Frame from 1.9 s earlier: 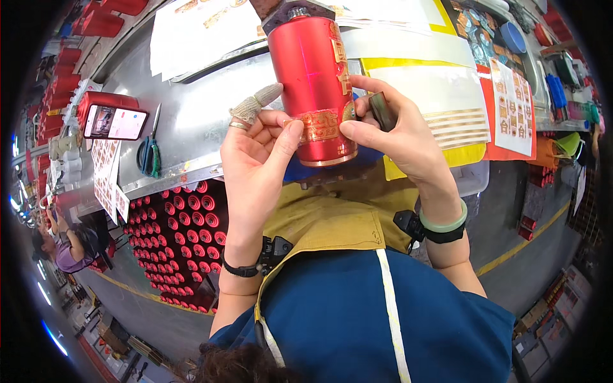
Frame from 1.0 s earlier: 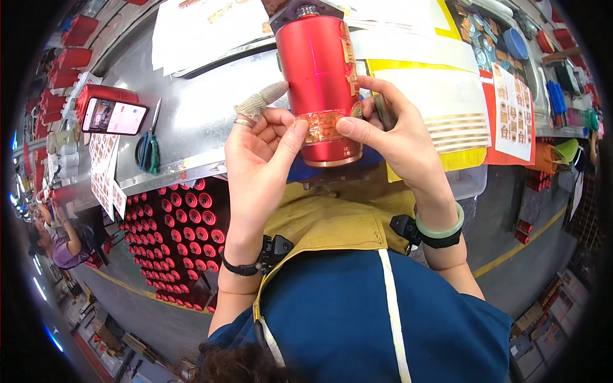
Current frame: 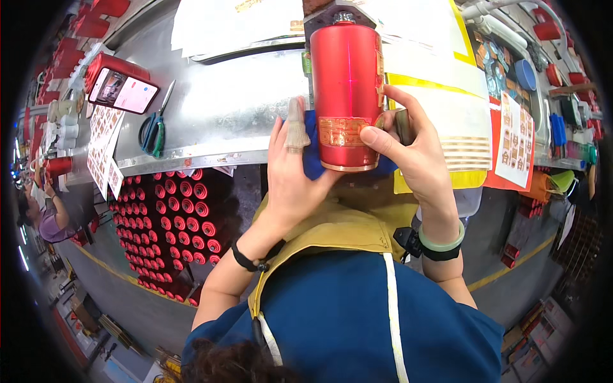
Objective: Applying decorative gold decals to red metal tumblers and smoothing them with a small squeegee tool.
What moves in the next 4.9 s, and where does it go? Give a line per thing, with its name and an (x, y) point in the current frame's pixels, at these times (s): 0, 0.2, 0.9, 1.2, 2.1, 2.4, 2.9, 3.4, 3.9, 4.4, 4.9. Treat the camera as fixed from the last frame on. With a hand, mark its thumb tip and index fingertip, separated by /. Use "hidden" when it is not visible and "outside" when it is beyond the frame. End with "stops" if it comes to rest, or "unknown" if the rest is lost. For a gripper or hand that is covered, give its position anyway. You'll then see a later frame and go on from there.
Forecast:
small dark squeegee: (403, 126) (414, 127) (388, 143) (366, 141) (424, 126) (420, 134) (413, 133) (408, 135) (401, 135) (404, 132) (422, 130)
left hand: (340, 164)/(313, 109) (333, 159)/(312, 100) (341, 154)/(319, 88) (338, 152)/(316, 88) (340, 162)/(313, 90) (346, 148)/(309, 84) (354, 153)/(316, 80) (346, 153)/(313, 79) (350, 156)/(317, 76) (346, 177)/(358, 143) (324, 154)/(333, 143)
right hand: (361, 134)/(379, 94) (380, 129)/(394, 95) (389, 133)/(393, 113) (364, 129)/(370, 112) (436, 115)/(431, 94) (433, 122)/(426, 100) (424, 123)/(418, 100) (419, 125)/(413, 102) (408, 127)/(406, 102) (413, 121)/(412, 97) (430, 121)/(428, 97)

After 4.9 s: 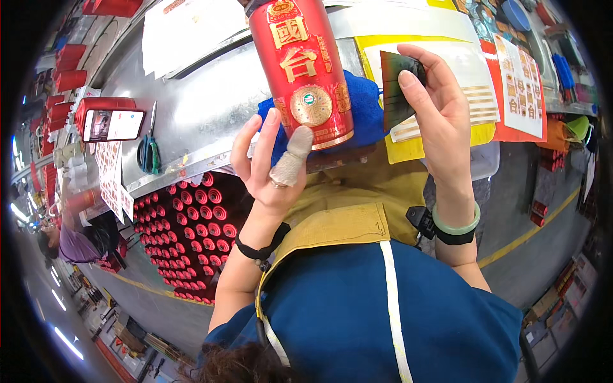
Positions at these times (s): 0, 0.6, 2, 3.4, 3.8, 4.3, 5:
small dark squeegee: (399, 88) (409, 83) (385, 89) (392, 109) (380, 111) (393, 105) (402, 57)
left hand: (302, 137)/(302, 124) (307, 146)/(290, 130) (297, 128)/(260, 78) (323, 138)/(289, 107) (320, 134)/(302, 116) (331, 137)/(326, 121) (330, 131)/(271, 84)
right hand: (404, 75)/(398, 50) (413, 72)/(407, 48) (388, 79)/(380, 52) (340, 122)/(360, 79) (331, 126)/(348, 78) (349, 107)/(355, 75) (341, 129)/(309, 120)

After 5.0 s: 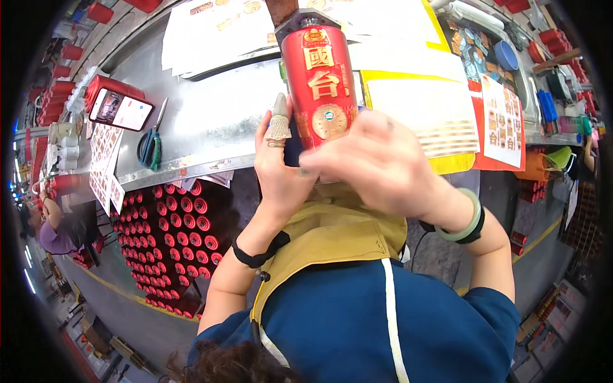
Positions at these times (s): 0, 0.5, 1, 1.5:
small dark squeegee: (402, 90) (414, 53) (309, 145) (376, 41)
left hand: (331, 149)/(286, 99) (330, 151)/(336, 111) (321, 154)/(291, 107) (331, 151)/(300, 103)
right hand: (347, 144)/(325, 132) (417, 53)/(424, 32) (338, 140)/(324, 134) (378, 48)/(375, 36)

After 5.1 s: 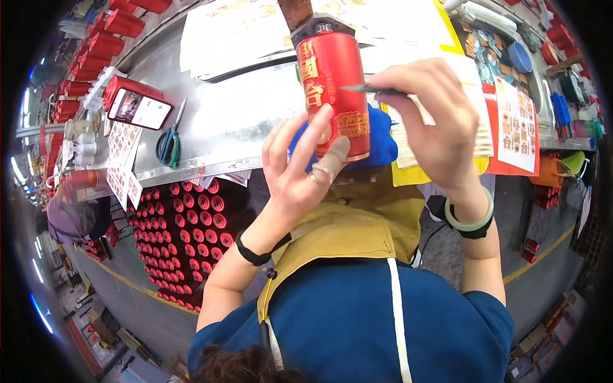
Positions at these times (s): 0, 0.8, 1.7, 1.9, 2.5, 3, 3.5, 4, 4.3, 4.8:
small dark squeegee: (372, 89) (342, 90) (335, 179) (360, 109) (328, 193) (343, 123) (326, 176) (352, 84) (333, 90) (323, 78)
left hand: (340, 155)/(343, 139) (342, 152)/(301, 101) (338, 150)/(296, 99) (345, 148)/(293, 92) (340, 149)/(305, 101) (328, 153)/(304, 106) (334, 157)/(312, 115) (332, 156)/(301, 103) stops
right hand: (392, 94)/(384, 79) (368, 105)/(359, 99) (367, 162)/(354, 160) (370, 151)/(355, 142) (352, 202)/(335, 197) (367, 142)/(360, 134) (356, 157)/(344, 152) (362, 108)/(355, 99) (348, 104)/(342, 90) (351, 107)/(341, 93)

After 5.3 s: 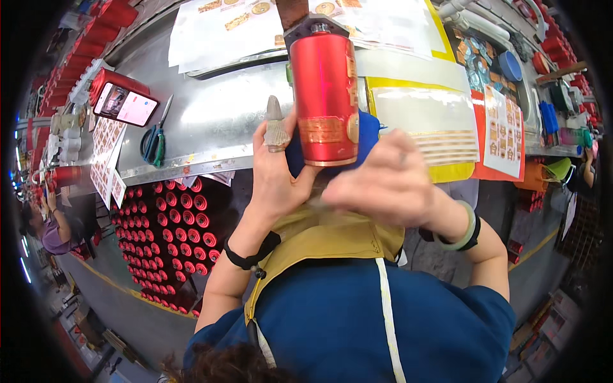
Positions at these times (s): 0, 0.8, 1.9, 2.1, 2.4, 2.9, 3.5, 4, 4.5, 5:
small dark squeegee: (321, 199) (412, 138) (459, 161) (454, 156) (466, 114) (474, 101) (485, 82) (412, 98) (395, 65) (382, 105)
square gold decal: hidden hidden hidden hidden hidden hidden (460, 71) (389, 90) (334, 79) (323, 80)
left hand: (315, 157)/(295, 109) (324, 154)/(332, 148) (328, 154)/(302, 104) (324, 156)/(293, 97) (332, 155)/(307, 88) (335, 164)/(313, 93) (337, 159)/(294, 94) (342, 161)/(293, 96) (330, 98)/(312, 76) (313, 76)/(308, 70)
right hand: (353, 189)/(338, 186) (404, 142)/(418, 130) (440, 153)/(440, 149) (427, 147)/(442, 153) (447, 106)/(457, 109) (451, 56)/(447, 45) (465, 73)/(463, 52) (382, 97)/(384, 58) (349, 53)/(369, 30) (367, 78)/(372, 56)

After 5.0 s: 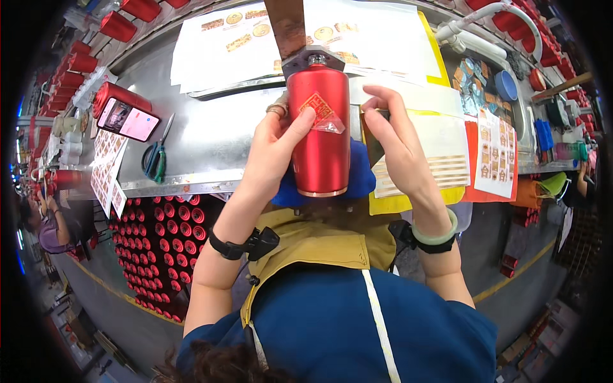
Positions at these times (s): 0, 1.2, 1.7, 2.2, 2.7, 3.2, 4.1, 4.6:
small dark squeegee: (374, 137) (368, 84) (365, 87) (360, 86) (371, 88) (377, 90) (363, 83) (363, 84)
square gold decal: (320, 111) (322, 107) (323, 110) (326, 109) (332, 107) (338, 109) (326, 111) (323, 110)
left hand: (310, 109)/(306, 99) (337, 123)/(305, 86) (333, 129)/(308, 87) (331, 123)/(308, 87) (330, 116)/(300, 86) (306, 105)/(291, 88) (332, 129)/(305, 90) (334, 129)/(305, 90)
right hand: (361, 112)/(367, 88) (337, 80)/(338, 71) (321, 90)/(337, 70) (323, 93)/(336, 70) (336, 85)/(341, 69) (340, 84)/(344, 69) (314, 97)/(337, 68) (313, 100)/(337, 70)

